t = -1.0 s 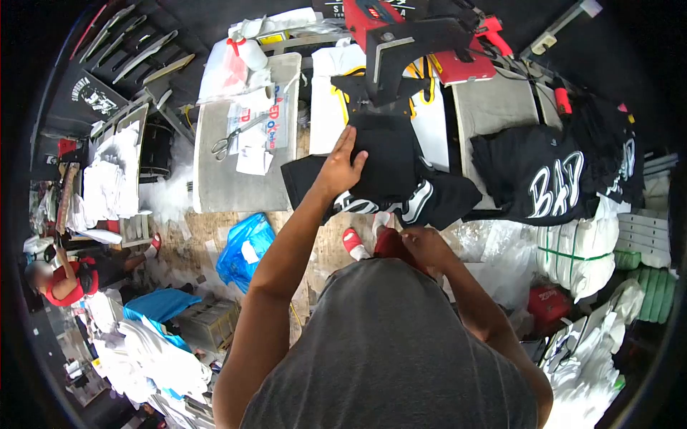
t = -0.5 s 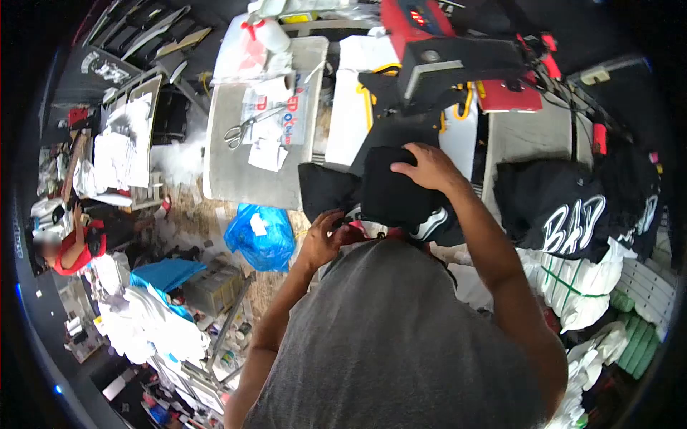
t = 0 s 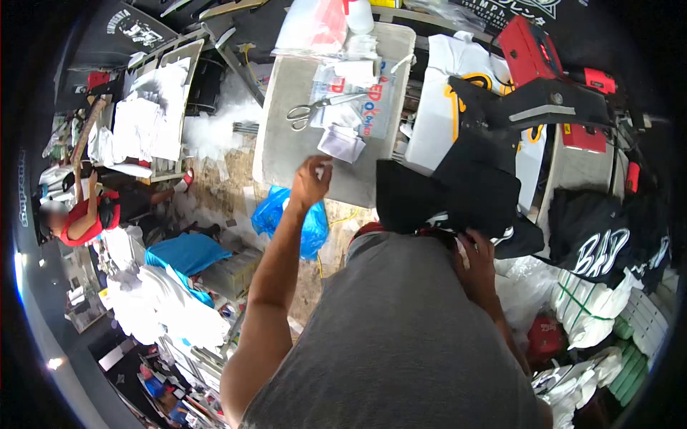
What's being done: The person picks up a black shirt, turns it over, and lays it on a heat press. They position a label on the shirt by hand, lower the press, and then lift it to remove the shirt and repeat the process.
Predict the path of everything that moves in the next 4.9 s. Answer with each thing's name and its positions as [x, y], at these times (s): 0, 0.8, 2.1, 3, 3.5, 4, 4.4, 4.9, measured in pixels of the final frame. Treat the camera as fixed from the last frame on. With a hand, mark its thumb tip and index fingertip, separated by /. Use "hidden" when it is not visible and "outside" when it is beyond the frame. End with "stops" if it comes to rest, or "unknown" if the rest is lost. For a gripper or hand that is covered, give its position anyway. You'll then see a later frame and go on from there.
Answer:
translucent printed transfer label: hidden [344, 114] [388, 131] [487, 206] [491, 198] [496, 192] stops
left hand: [329, 164]/[329, 156] [330, 116]/[329, 106] [373, 132]/[373, 119] [487, 194]/[492, 181] [467, 198]/[472, 190] [474, 192]/[479, 182] [484, 194]/[491, 184] unknown
right hand: [458, 253]/[461, 235] [452, 249]/[453, 239] [489, 253]/[490, 245] [510, 217]/[527, 196] [516, 213]/[523, 203] [500, 202]/[509, 190] stops

